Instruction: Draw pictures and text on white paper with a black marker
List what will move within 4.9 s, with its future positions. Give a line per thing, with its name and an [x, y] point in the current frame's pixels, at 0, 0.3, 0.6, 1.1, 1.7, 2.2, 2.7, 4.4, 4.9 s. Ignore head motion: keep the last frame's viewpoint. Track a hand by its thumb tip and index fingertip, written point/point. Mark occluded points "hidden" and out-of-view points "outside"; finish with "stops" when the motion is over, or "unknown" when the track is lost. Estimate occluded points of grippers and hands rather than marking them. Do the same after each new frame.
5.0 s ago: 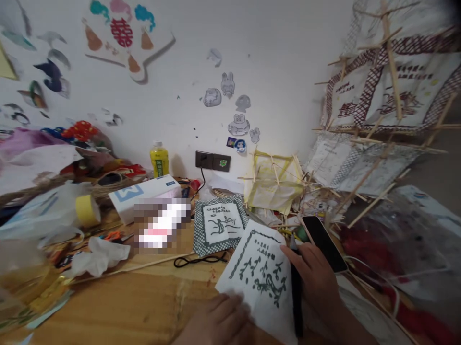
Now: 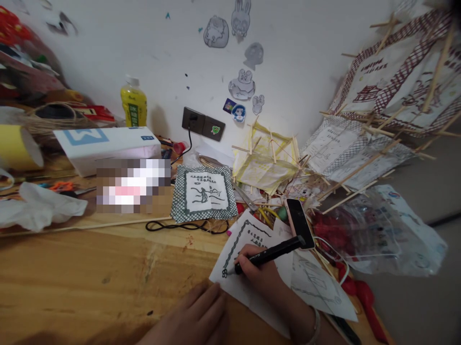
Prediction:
black marker: [267, 255] [267, 255] [271, 254] [274, 269] [270, 264] [268, 265] [270, 263] [287, 256] [304, 236]
right hand: [239, 260]/[240, 270] [239, 259]/[240, 269] [240, 255]/[242, 265] [240, 254]/[238, 247] [238, 262]/[234, 267] [236, 264]/[231, 265] [239, 262]/[235, 267] [253, 249]/[247, 248] [300, 221]/[300, 211]

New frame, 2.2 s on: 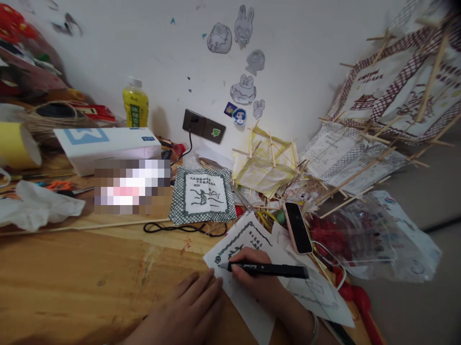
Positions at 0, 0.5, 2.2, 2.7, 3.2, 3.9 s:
black marker: [267, 269] [268, 267] [286, 260] [302, 240] [323, 236] [321, 240]
right hand: [234, 267]/[229, 268] [237, 266]/[233, 270] [251, 253]/[245, 251] [298, 225]/[298, 215] [312, 233]/[310, 225] [313, 241]/[308, 231]

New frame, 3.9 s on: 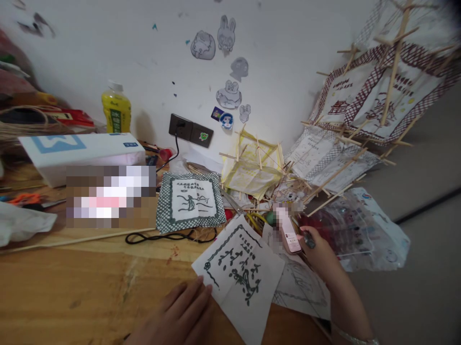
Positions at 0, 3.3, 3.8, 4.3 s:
black marker: [308, 239] [259, 281] [260, 282] [261, 276]
white paper with tree drawing and text: [241, 272] hidden [233, 266] [233, 266]
right hand: [302, 239]/[297, 231] [223, 276]/[217, 276] [224, 277]/[218, 279] [228, 277]/[223, 277]

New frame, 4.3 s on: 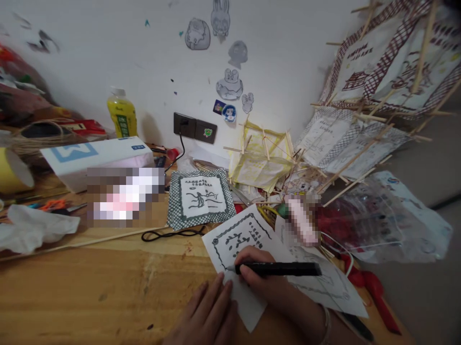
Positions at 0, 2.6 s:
black marker: [276, 269] [249, 240]
right hand: [242, 271]/[237, 270] [212, 247]/[217, 252]

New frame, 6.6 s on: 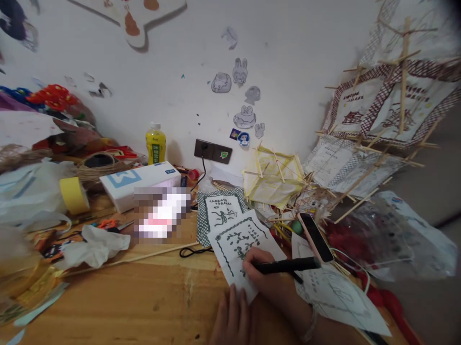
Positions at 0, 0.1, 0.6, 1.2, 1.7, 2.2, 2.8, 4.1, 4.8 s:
black marker: [284, 266] [282, 264] [273, 266] [273, 265] [272, 263] [272, 260] [272, 260] [274, 265] [274, 268]
left hand: [252, 323]/[252, 302] [252, 324]/[253, 303] [255, 325]/[254, 304] [259, 330]/[256, 310] [257, 326]/[255, 304] stops
right hand: [246, 264]/[251, 269] [246, 266]/[250, 271] [240, 271]/[243, 275] [243, 273]/[245, 279] [244, 274]/[248, 279] [245, 274]/[248, 279] [244, 273]/[247, 277] [241, 269]/[242, 272] [240, 268]/[242, 272]

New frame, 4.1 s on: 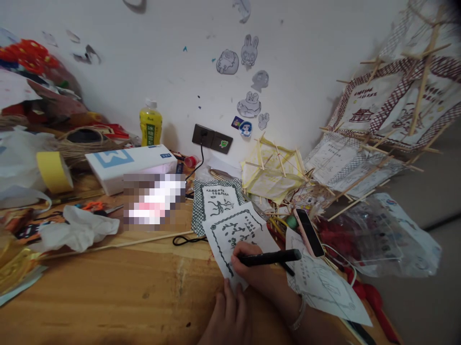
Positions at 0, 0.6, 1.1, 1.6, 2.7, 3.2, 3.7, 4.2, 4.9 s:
black marker: [267, 258] [267, 260] [267, 268] [266, 266] [267, 270] [258, 263] [258, 264] [260, 261] [261, 256]
white paper with tree drawing and text: [238, 243] [238, 243] [239, 244] [240, 245] [241, 269] [240, 272] stops
left hand: [247, 314]/[246, 293] [248, 315]/[246, 294] [248, 314]/[245, 294] [248, 315]/[247, 293] [258, 327]/[257, 314] [253, 326]/[251, 307] stops
right hand: [234, 260]/[235, 263] [233, 259]/[235, 263] [230, 259]/[230, 259] [231, 260]/[231, 260] [227, 270]/[228, 264] [222, 281]/[219, 279] [220, 279]/[219, 279] [221, 275]/[224, 281] [224, 273]/[230, 281]

